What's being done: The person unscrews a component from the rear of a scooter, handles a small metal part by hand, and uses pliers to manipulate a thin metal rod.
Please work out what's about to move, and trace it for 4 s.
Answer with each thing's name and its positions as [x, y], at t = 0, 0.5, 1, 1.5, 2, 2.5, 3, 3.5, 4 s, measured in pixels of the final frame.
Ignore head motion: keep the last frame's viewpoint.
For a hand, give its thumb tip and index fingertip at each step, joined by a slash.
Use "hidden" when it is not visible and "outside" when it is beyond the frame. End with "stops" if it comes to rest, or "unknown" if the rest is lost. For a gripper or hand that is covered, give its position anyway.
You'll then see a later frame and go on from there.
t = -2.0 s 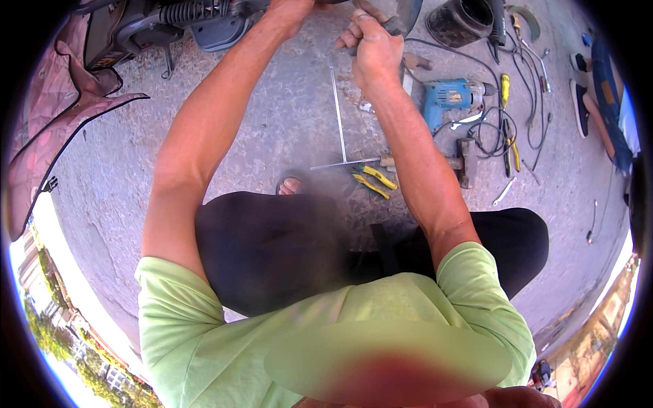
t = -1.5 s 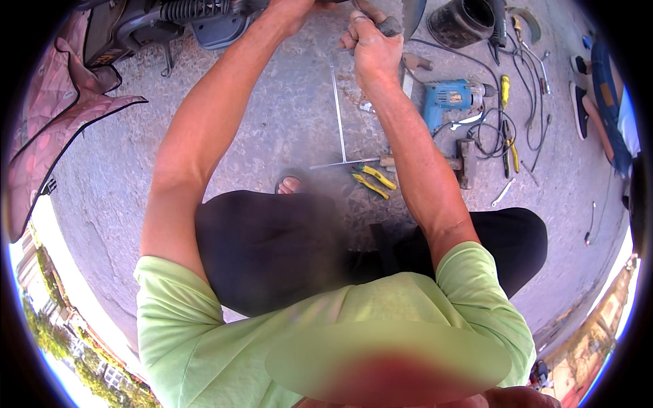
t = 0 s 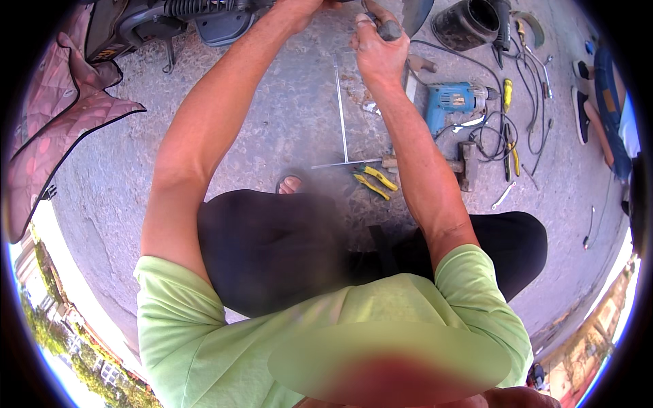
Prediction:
T-handle screwdriver with dark grip: [384, 24] [382, 25] [373, 26] [393, 58] [397, 95] [390, 96] [387, 96] [384, 105] [381, 115]
small metal part with thin pin: hidden hidden hidden hidden hidden hidden hidden [367, 103] [382, 92]
left hand: outside outside outside outside [339, 81]/[340, 75] [345, 89]/[346, 83] [343, 89]/[341, 84] [357, 100]/[357, 93] [338, 79]/[340, 73]
right hand: [359, 16]/[365, 5] [358, 16]/[364, 6] [360, 18]/[366, 3] [375, 61]/[390, 41] [389, 113]/[400, 84] [381, 109]/[390, 85] [374, 104]/[381, 92] [367, 101]/[366, 104] [384, 88]/[380, 88]

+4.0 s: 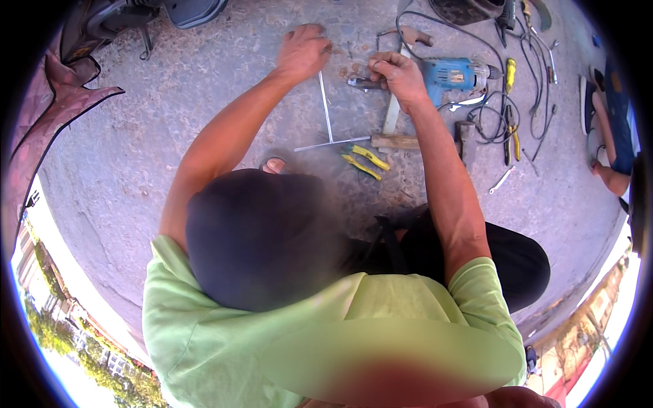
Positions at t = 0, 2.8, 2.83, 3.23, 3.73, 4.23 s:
T-handle screwdriver with dark grip: [371, 82] [371, 82] [371, 82] [376, 88] [381, 95] [392, 105]
small metal part with thin pin: [371, 65] [435, 110] [435, 111] [434, 110] [433, 108] [436, 114]
left hand: [324, 52]/[327, 46] [327, 130]/[329, 124] [322, 125]/[324, 119] [385, 170]/[392, 148] [367, 124]/[360, 120] [365, 116]/[369, 100]
right hand: [373, 61]/[370, 61] [443, 114]/[442, 110] [443, 114]/[442, 110] [433, 116]/[434, 112] [437, 107]/[437, 103] [443, 115]/[442, 112]

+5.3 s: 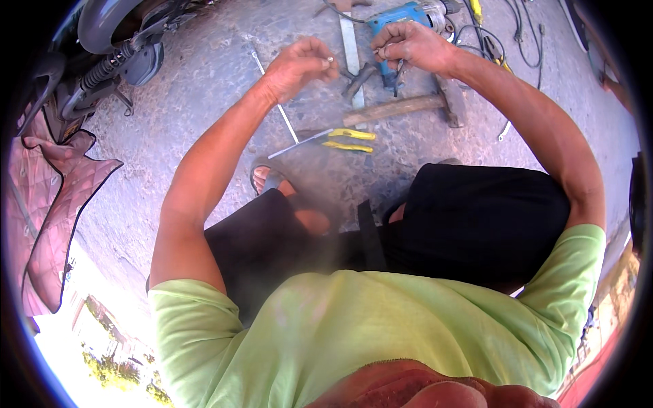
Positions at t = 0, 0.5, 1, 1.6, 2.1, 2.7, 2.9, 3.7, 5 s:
left hand: [325, 63]/[327, 56] [292, 74]/[291, 68] [296, 76]/[295, 67] [292, 60]/[287, 50] [295, 68]/[294, 63] [288, 70]/[288, 66] [285, 69]/[284, 64] [280, 61]/[278, 56] [376, 47]/[376, 33]
right hand: [382, 54]/[374, 51] [386, 51]/[380, 48] [388, 52]/[381, 49] [386, 53]/[382, 51] [384, 53]/[381, 50] [379, 56]/[375, 51] [374, 55]/[369, 51] [363, 55]/[355, 48] [468, 8]/[462, 2]

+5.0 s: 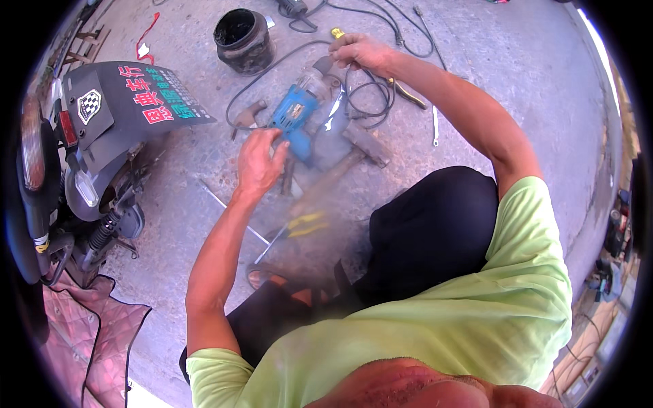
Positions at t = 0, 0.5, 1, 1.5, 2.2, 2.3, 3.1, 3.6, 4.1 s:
small metal part with thin pin: hidden hidden hidden hidden [241, 121] [231, 132] [209, 132] stops
left hand: [284, 144]/[278, 132] [309, 125]/[303, 101] [307, 129]/[302, 106] [310, 128]/[304, 105] [245, 126]/[238, 119] [233, 135]/[228, 130] [208, 142]/[202, 132] stops
right hand: [334, 57]/[329, 54] [365, 26]/[364, 26] outside outside/[364, 0] [236, 118]/[248, 123] [227, 126]/[237, 132] [212, 131]/[209, 124] [213, 135]/[211, 127] [204, 128]/[216, 129]

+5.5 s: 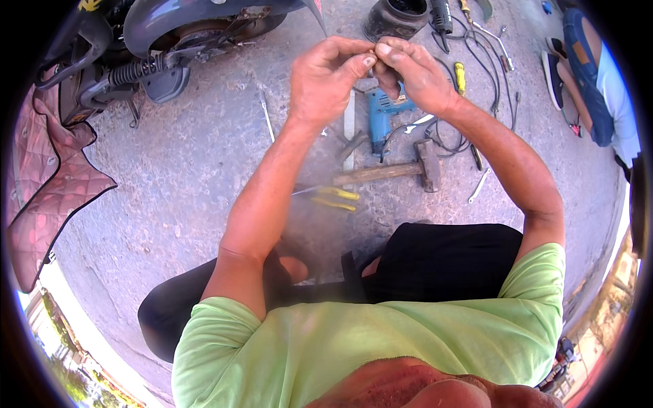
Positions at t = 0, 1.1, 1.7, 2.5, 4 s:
yellow and green handled pliers: [331, 197] [331, 197] [331, 197] [331, 197] [340, 149]
small metal part with thin pin: [373, 53] [378, 46] hidden hidden [252, 121]
left hand: [367, 57]/[368, 47] [362, 48]/[361, 42] [366, 48]/[368, 43] [368, 49]/[367, 47] [247, 128]/[245, 119]
right hand: [379, 49]/[374, 69] [384, 29]/[377, 52] [379, 35]/[377, 64] [379, 31]/[381, 67] [355, 187]/[334, 169]

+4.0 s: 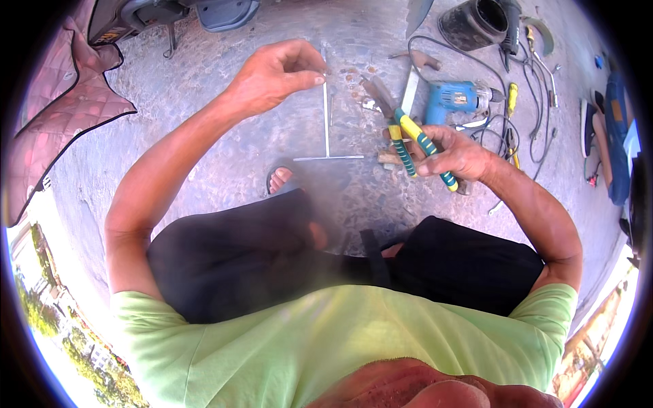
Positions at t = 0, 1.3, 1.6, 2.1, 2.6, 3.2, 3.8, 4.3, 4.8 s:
yellow and green handled pliers: [405, 130] [390, 105] [391, 103] [389, 91] [399, 92] [420, 84] [418, 87] [415, 93] [426, 98]
small metal part with thin pin: [326, 74] [354, 56] [354, 54] [361, 38] [376, 33] [393, 26] [395, 34] [387, 42] hidden
left hand: [319, 80]/[317, 71] [348, 62]/[345, 52] [348, 61]/[344, 51] [358, 42]/[348, 38] [376, 31]/[371, 43] [387, 27]/[384, 40] [393, 35]/[391, 55] [385, 38]/[387, 57] [342, 71]/[331, 72]
right hand: [417, 171]/[393, 148] [403, 143]/[385, 126] [400, 133]/[385, 116] [390, 117]/[379, 100] [393, 114]/[393, 92] [418, 113]/[408, 93] [419, 119]/[407, 98] [419, 123]/[407, 111] [428, 127]/[418, 108]

